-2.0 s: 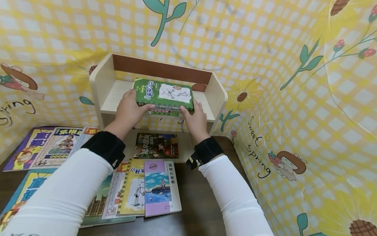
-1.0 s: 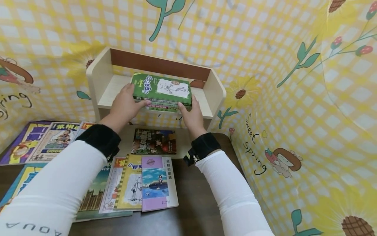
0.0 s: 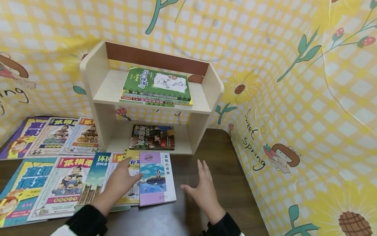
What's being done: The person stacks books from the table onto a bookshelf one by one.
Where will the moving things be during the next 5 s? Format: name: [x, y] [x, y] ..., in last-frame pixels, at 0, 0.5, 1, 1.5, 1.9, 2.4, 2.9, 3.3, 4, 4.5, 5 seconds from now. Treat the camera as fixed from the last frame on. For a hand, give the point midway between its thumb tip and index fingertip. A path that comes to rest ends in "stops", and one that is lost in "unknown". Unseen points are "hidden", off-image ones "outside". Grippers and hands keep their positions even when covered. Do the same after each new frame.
lilac book with whale cover: [157, 178] [157, 178] [158, 177] [160, 176] [158, 178] [155, 178] [150, 173] [153, 174] [156, 186] [157, 185] [153, 177]
left hand: [131, 165] [141, 172] [141, 177] [142, 180] [142, 174] [141, 172] [133, 166] [136, 173] [122, 165] [128, 173] [125, 171]
right hand: [185, 171] [183, 189] [183, 192] [187, 196] [182, 194] [172, 179] [160, 177] [165, 173] [171, 176] [171, 173] [172, 161]

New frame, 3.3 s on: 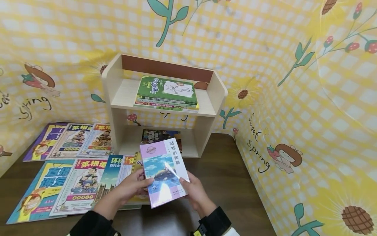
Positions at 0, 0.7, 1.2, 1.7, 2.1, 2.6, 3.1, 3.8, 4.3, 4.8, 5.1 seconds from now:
lilac book with whale cover: [164, 171] [168, 181] [168, 180] [164, 173] [162, 163] [157, 156] [158, 154] [161, 153] [161, 150] [161, 145] [161, 142]
left hand: [147, 171] [135, 163] [140, 170] [138, 169] [135, 164] [131, 160] [134, 158] [141, 154] [140, 155] [142, 150] [143, 146]
right hand: [174, 172] [180, 175] [180, 172] [181, 161] [178, 157] [172, 161] [173, 159] [171, 158] [172, 157] [172, 152] [172, 149]

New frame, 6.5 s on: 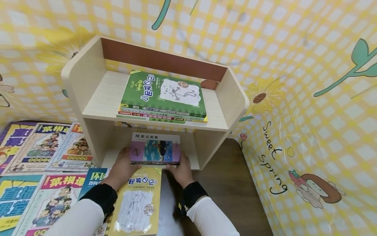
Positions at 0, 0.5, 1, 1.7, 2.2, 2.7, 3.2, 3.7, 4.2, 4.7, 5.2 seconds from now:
yellow diary book: [136, 202] [136, 202] [136, 202] [139, 195] [141, 197] [150, 199] [155, 193] [158, 192] [157, 198] [162, 206] [160, 200]
left hand: [131, 153] [118, 172] [122, 196] [120, 199] [120, 195] [127, 194] [129, 190] [128, 193] [114, 187] [128, 200] [127, 200]
right hand: [168, 157] [174, 172] [177, 197] [180, 209] [169, 207] [164, 201] [164, 203] [167, 198] [170, 201] [175, 203] [177, 187]

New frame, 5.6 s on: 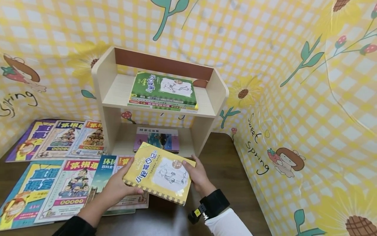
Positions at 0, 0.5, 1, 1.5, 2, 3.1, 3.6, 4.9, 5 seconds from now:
yellow diary book: [160, 173] [158, 160] [153, 155] [153, 157] [154, 156] [157, 144] [158, 140] stops
left hand: [134, 171] [131, 164] [129, 161] [130, 161] [134, 160] [136, 151] [137, 147] [125, 150] [120, 153]
right hand: [183, 157] [175, 158] [167, 163] [164, 161] [165, 160] [172, 153] [169, 148] [172, 153] [172, 155]

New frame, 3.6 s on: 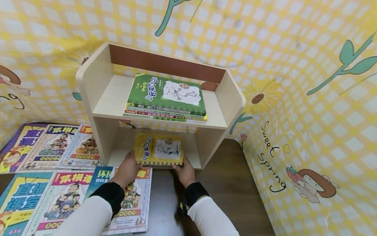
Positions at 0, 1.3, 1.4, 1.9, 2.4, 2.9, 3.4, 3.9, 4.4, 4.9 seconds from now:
white cartoon book with orange title banner: [131, 200] [131, 200] [131, 200] [131, 200] [131, 200] [125, 199] [122, 198] [133, 190] [145, 190] [150, 201]
left hand: [136, 157] [122, 160] [117, 164] [107, 199] [109, 204] [106, 209] [101, 199] [110, 194] [120, 197] [111, 192]
right hand: [172, 158] [175, 164] [175, 167] [169, 189] [168, 199] [169, 202] [164, 200] [146, 200] [159, 196] [167, 198]

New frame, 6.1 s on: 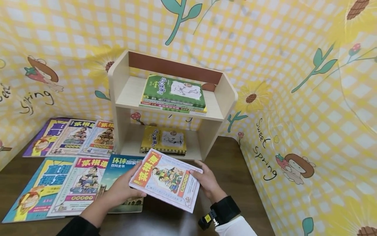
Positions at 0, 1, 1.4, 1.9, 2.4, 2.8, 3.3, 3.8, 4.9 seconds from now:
white cartoon book with orange title banner: [167, 180] [164, 163] [165, 159] [169, 134] [172, 110] [173, 102] [175, 94] [175, 91] [174, 89]
left hand: [140, 175] [136, 167] [137, 163] [139, 139] [144, 113] [149, 105] [153, 98] [155, 94] [146, 89]
right hand: [186, 164] [186, 169] [188, 168] [193, 146] [194, 119] [195, 111] [192, 102] [190, 99] [194, 100]

